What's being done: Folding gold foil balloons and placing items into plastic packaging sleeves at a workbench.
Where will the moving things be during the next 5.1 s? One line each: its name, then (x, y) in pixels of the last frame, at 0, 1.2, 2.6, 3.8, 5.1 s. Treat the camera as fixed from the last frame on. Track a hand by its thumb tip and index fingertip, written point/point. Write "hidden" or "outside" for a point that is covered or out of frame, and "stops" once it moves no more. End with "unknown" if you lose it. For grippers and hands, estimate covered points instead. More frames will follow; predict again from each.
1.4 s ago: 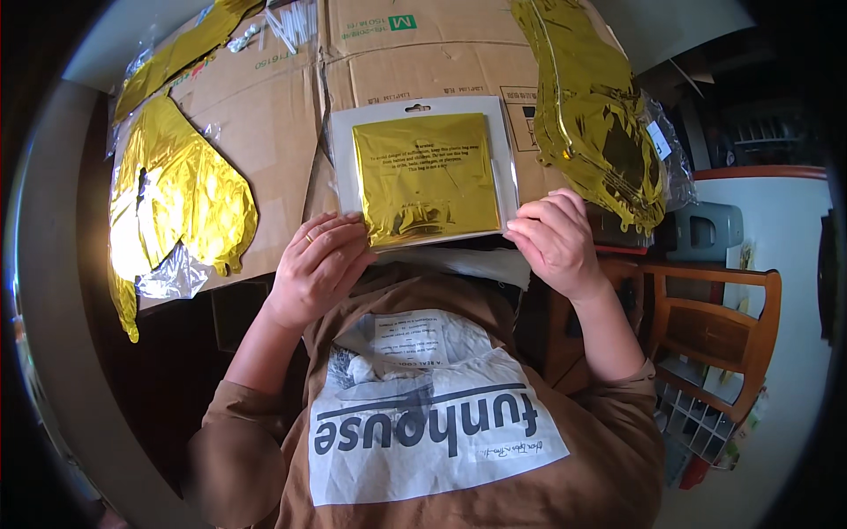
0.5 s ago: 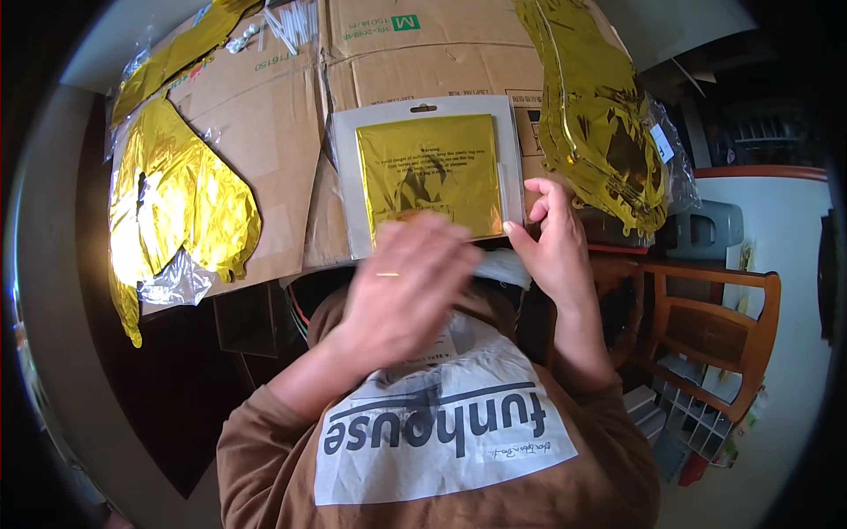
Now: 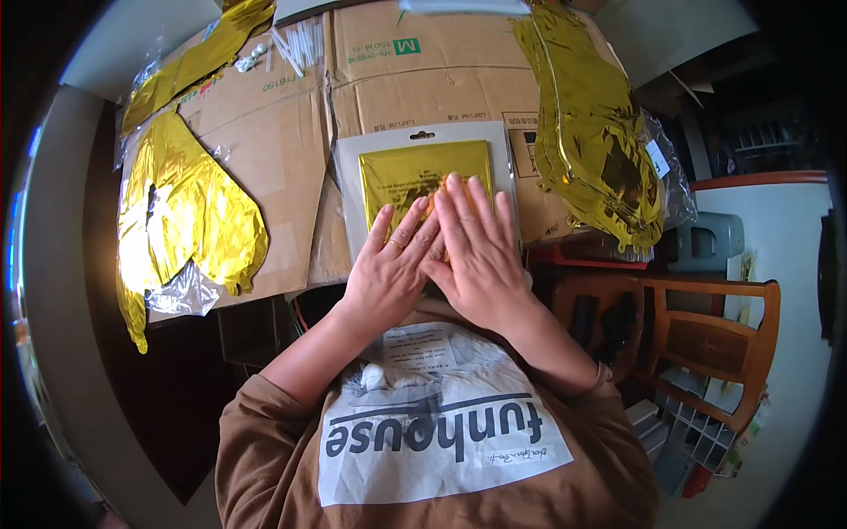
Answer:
plastic sleeve packed with folded gold balloons: (426, 188) (550, 150) hidden hidden hidden
gold foil letter A balloon: (185, 212) (185, 212) (158, 214) (176, 210) (68, 406)
left hand: (425, 267)/(450, 219) (365, 240)/(389, 208) (248, 267)/(239, 250) (174, 182)/(164, 173) unknown
right hand: (424, 262)/(444, 191) (658, 227)/(653, 210) (659, 187)/(660, 174) (230, 210)/(209, 179) (188, 220)/(164, 176)

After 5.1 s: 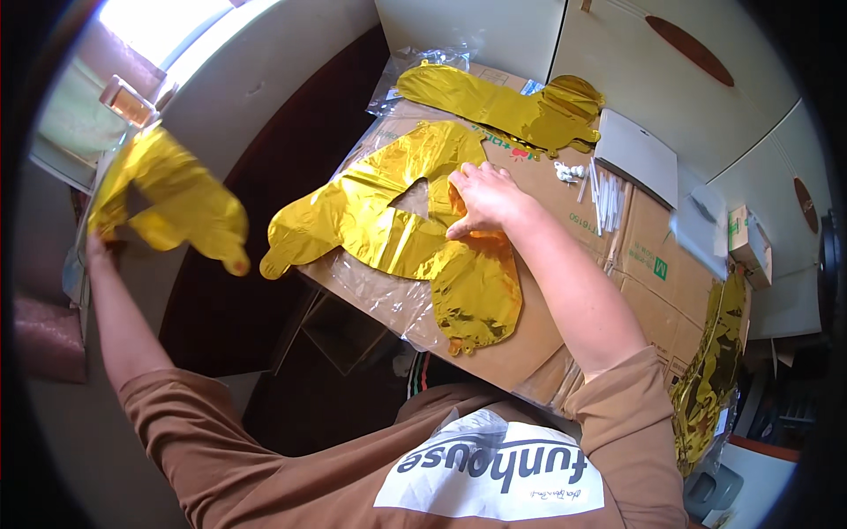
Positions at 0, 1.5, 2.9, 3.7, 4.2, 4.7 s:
gold foil letter A balloon: (169, 198) (628, 333) (621, 374) (576, 344) (576, 321) (576, 321)
long gold foil character balloon: (711, 370) (711, 370) hidden (633, 332) (636, 348) (642, 343)
gold foil L-shaped balloon: (503, 106) (503, 106) (503, 106) (503, 106) (503, 106) (527, 116)
left hand: (101, 220)/(110, 222) (560, 349)/(594, 317) (729, 338)/(739, 318) (599, 325)/(615, 302) (607, 234)/(611, 225) (600, 145)/(597, 141)
right hand: (454, 239)/(456, 179) (687, 344)/(697, 330) unknown

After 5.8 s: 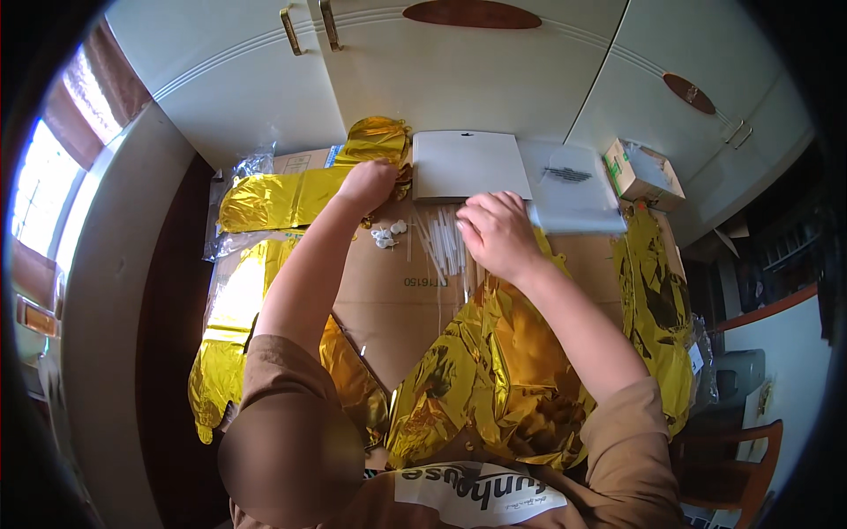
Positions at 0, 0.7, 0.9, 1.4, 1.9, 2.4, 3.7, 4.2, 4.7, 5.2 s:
gold foil letter A balloon: (443, 377) (443, 377) (443, 377) (443, 377) (443, 377) (443, 377) (441, 417) (429, 423) (424, 425) (437, 433)
gold foil L-shaped balloon: (318, 192) (347, 184) (344, 180) (159, 181) (151, 173) (569, 251) (540, 360) (535, 365) (538, 379) (540, 370)
left hand: (389, 178)/(387, 180) (366, 155)/(355, 144) (366, 147)/(352, 132) (100, 138)/(100, 137) (133, 123)/(142, 91) (105, 264)/(226, 181) (475, 382)/(480, 355) (473, 374)/(481, 353) (470, 383)/(481, 357) (480, 390)/(491, 364)
right hand: (463, 222)/(464, 217) (403, 189)/(403, 190) (381, 180)/(386, 169) (369, 197)/(373, 182) (326, 142)/(330, 58) (704, 214)/(690, 193) (554, 443)/(554, 436) (557, 480)/(564, 440) (577, 447)/(556, 451) (592, 438)/(584, 436)

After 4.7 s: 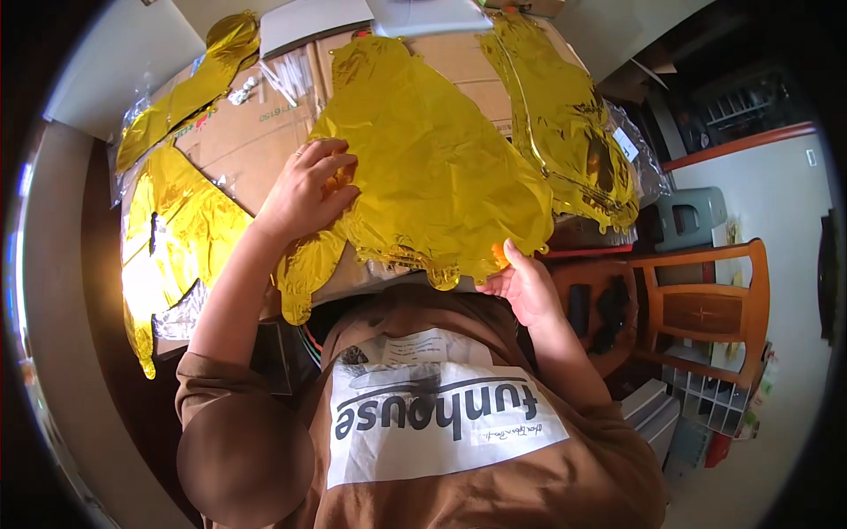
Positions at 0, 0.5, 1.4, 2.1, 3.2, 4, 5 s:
gold foil letter A balloon: (318, 251) (333, 256) (334, 254) (335, 269) (345, 271) (336, 267) (339, 262)
left hand: (350, 189)/(351, 158) (362, 194)/(363, 160) (371, 184)/(368, 148) (365, 198)/(358, 156) unknown
right hand: (508, 246)/(488, 260) (522, 231)/(514, 232) (526, 223)/(514, 232) (522, 230)/(514, 237) (519, 238)/(510, 237) stops

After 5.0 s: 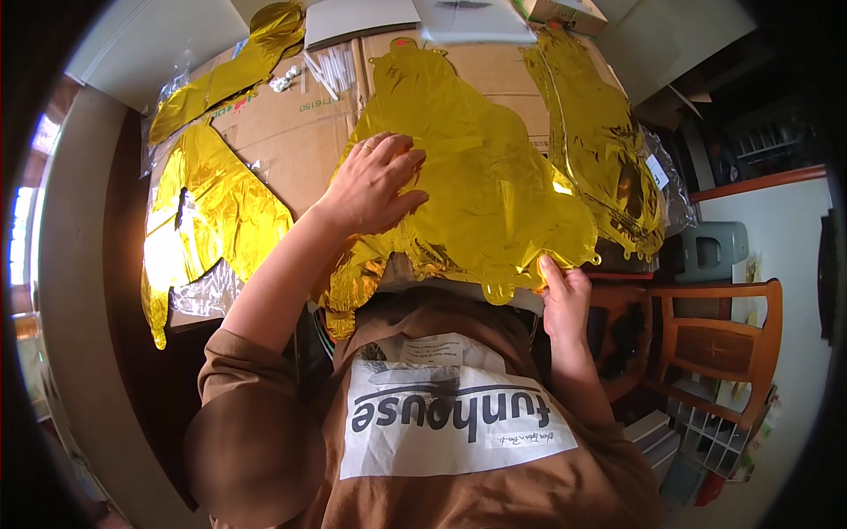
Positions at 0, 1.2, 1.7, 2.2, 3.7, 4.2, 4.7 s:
left hand: (420, 194)/(422, 150) (420, 201)/(423, 156) (410, 189)/(412, 154) (413, 190)/(414, 155) (393, 177)/(388, 144) (423, 198)/(429, 172) (422, 214)/(429, 181)
right hand: (544, 259)/(541, 250) (545, 260)/(550, 243) (546, 259)/(546, 255) (550, 257)/(549, 249) (540, 257)/(541, 259) (539, 259)/(540, 262) (535, 266)/(535, 266)

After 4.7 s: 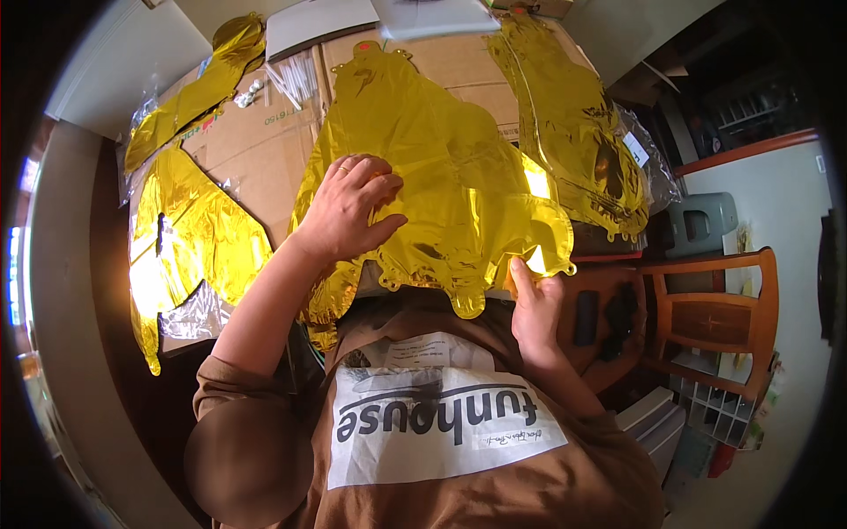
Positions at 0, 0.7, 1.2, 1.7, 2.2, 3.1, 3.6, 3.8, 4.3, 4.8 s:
gold foil letter A balloon: (337, 278) (338, 275) (340, 276) (338, 276) (324, 213) (323, 212) (321, 213) (318, 214) (321, 217) (323, 219)
gold foil L-shaped balloon: (437, 179) (428, 171) (428, 172) (428, 172) (428, 165) (428, 163) (422, 159) (418, 160) (402, 155) (395, 158)
left hand: (394, 216)/(397, 182) (387, 215)/(396, 181) (385, 216)/(399, 180) (399, 203)/(406, 173) (437, 224)/(463, 190) (441, 223)/(462, 190) (439, 224)/(465, 188) (437, 223)/(462, 188) (445, 226)/(466, 192) (445, 225)/(465, 191)
right hand: (516, 258)/(515, 257) (474, 240)/(473, 207) (458, 249)/(456, 213) (458, 248)/(454, 212) (472, 269)/(463, 237) (484, 286)/(478, 274) (502, 295)/(495, 290) (509, 163)/(519, 157) (470, 119)/(478, 110) (458, 147)/(448, 131)

